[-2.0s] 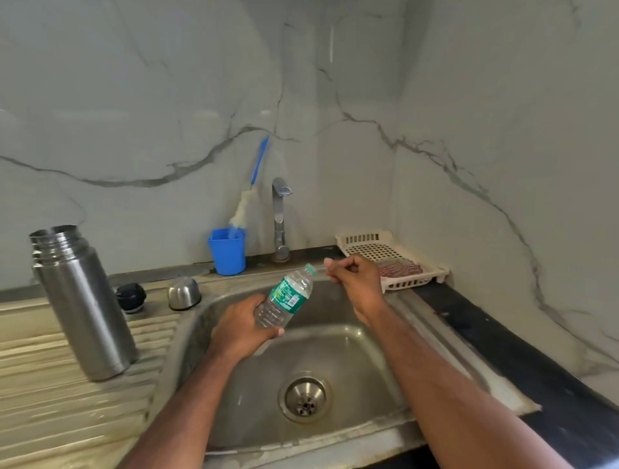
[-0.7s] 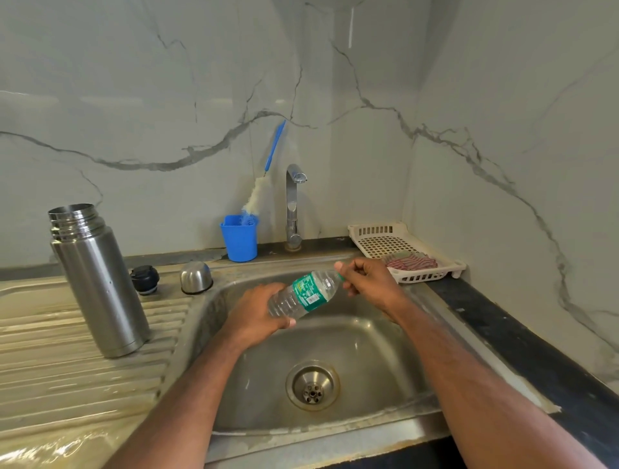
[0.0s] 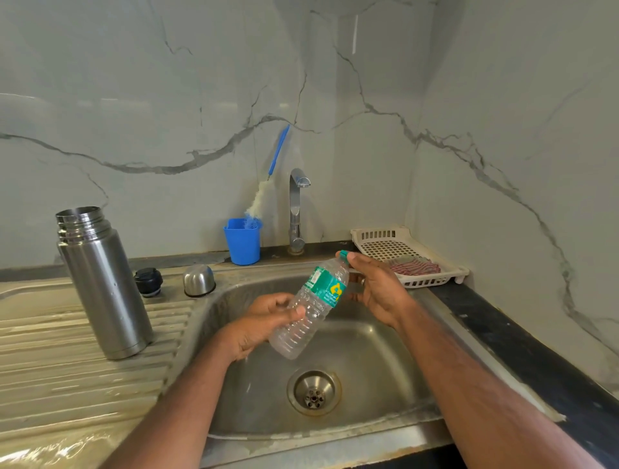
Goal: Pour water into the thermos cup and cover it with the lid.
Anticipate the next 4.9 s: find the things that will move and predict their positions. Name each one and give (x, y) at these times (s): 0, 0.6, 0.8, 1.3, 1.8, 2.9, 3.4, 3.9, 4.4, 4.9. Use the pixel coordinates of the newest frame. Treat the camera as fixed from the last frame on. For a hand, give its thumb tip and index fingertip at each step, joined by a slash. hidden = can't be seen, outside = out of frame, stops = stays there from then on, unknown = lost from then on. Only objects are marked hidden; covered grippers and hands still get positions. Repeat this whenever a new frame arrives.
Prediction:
clear plastic water bottle with green label: (312, 305) (314, 306) (312, 297) (338, 253) (336, 219) stops
steel thermos body: (104, 284) (104, 284) (104, 284) (104, 284) (104, 284) (104, 284) (104, 284) (77, 281) (31, 284) (203, 275)
black thermos stopper: (148, 281) (148, 281) (148, 281) (148, 281) (148, 281) (148, 281) (148, 281) (148, 281) (130, 286) (260, 266)
left hand: (304, 312)/(307, 306) (309, 312)/(312, 306) (311, 310)/(303, 291) (303, 305)/(296, 283) (286, 280)/(279, 271) (259, 287)/(252, 294) (133, 293)/(55, 278) (111, 286)/(60, 257) (75, 292)/(17, 264) (232, 293)/(196, 260)
right hand: (348, 258)/(336, 258) (343, 253)/(331, 259) (337, 259)/(333, 262) (325, 260)/(345, 240) (327, 223)/(347, 212) (295, 264)/(298, 246) (174, 284)/(169, 273) (149, 276)/(153, 258) (130, 297)/(130, 276) (246, 281)/(260, 254)

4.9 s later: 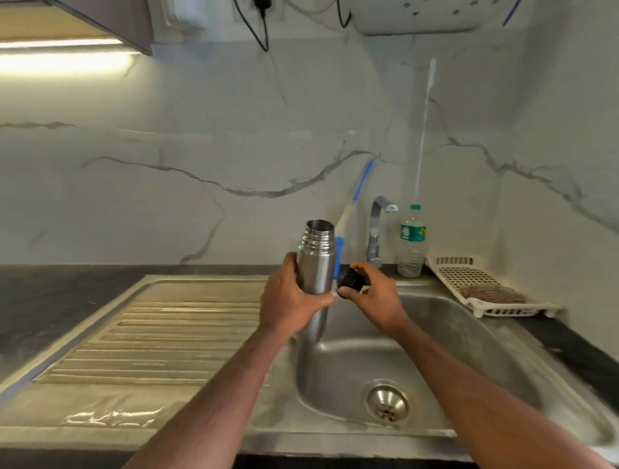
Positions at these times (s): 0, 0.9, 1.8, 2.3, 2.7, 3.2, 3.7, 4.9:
steel thermos body: (314, 280) (363, 327) (358, 334) (362, 335) (361, 335) (362, 336) (372, 340) (367, 331)
black thermos stopper: (350, 279) (401, 277) (392, 289) (400, 291) (399, 291) (392, 289) (389, 282) (396, 273)
left hand: (335, 298)/(308, 268) (381, 344)/(364, 299) (378, 349)/(359, 302) (379, 350)/(364, 304) (380, 351)/(364, 306) (382, 348)/(365, 305) (391, 350)/(377, 311) (394, 335)/(378, 303)
right hand: (339, 291)/(350, 269) (399, 284)/(400, 264) (388, 299)/(391, 277) (379, 290)/(391, 279) (383, 290)/(398, 278) (387, 287)/(398, 273) (391, 286)/(383, 271) (388, 274)/(384, 263)

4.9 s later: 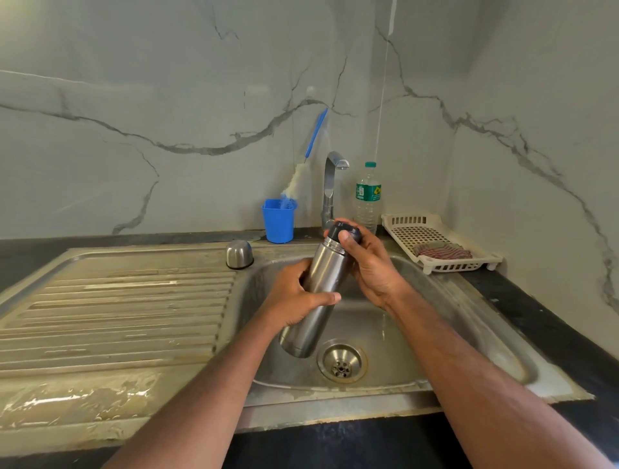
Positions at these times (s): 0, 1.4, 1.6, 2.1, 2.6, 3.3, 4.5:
steel thermos body: (315, 295) (280, 257) (229, 233) (158, 241) (223, 240) (300, 290) (297, 296)
black thermos stopper: (344, 233) (291, 192) (237, 164) (184, 186) (243, 181) (327, 246) hidden
steel thermos cup lid: (239, 254) (239, 254) (236, 253) (231, 252) (272, 247) (336, 228) (326, 246)
left hand: (342, 297)/(327, 266) (305, 252)/(278, 230) (256, 226)/(222, 203) (192, 244)/(157, 214) (252, 243)/(222, 211) (325, 297)/(303, 262) (322, 299)/(299, 262)
right hand: (335, 235)/(333, 224) (321, 222)/(317, 217) (281, 243)/(285, 234) (223, 257)/(233, 239) (272, 252)/(275, 236) (336, 232)/(344, 217) (330, 242)/(333, 222)

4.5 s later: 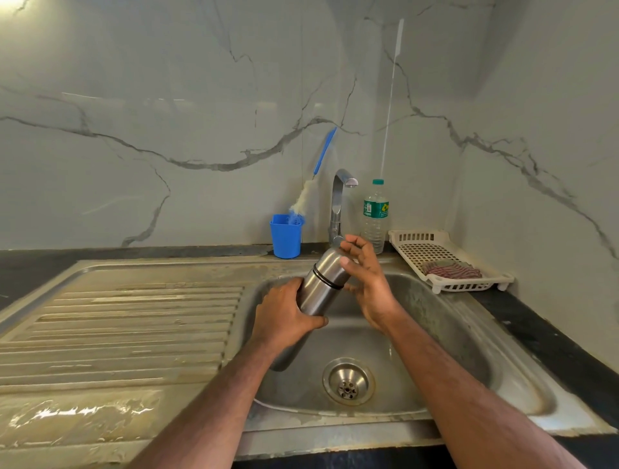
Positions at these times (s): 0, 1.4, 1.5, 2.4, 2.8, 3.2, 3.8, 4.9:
steel thermos cup lid: (335, 265) (333, 270) (331, 270) (327, 270) (331, 271) (325, 266) (327, 265) (320, 257)
left hand: (330, 318)/(307, 279) (328, 324)/(305, 283) (327, 323)/(305, 283) (330, 323)/(307, 286) (331, 323)/(309, 287) (328, 324)/(308, 287) (328, 326)/(317, 290) (330, 310)/(314, 282)
right hand: (339, 261)/(342, 239) (348, 252)/(345, 253) (351, 262)/(343, 245) (333, 272)/(339, 256) (343, 272)/(340, 247) (334, 269)/(331, 247) (324, 267)/(320, 243) (316, 253)/(318, 237)

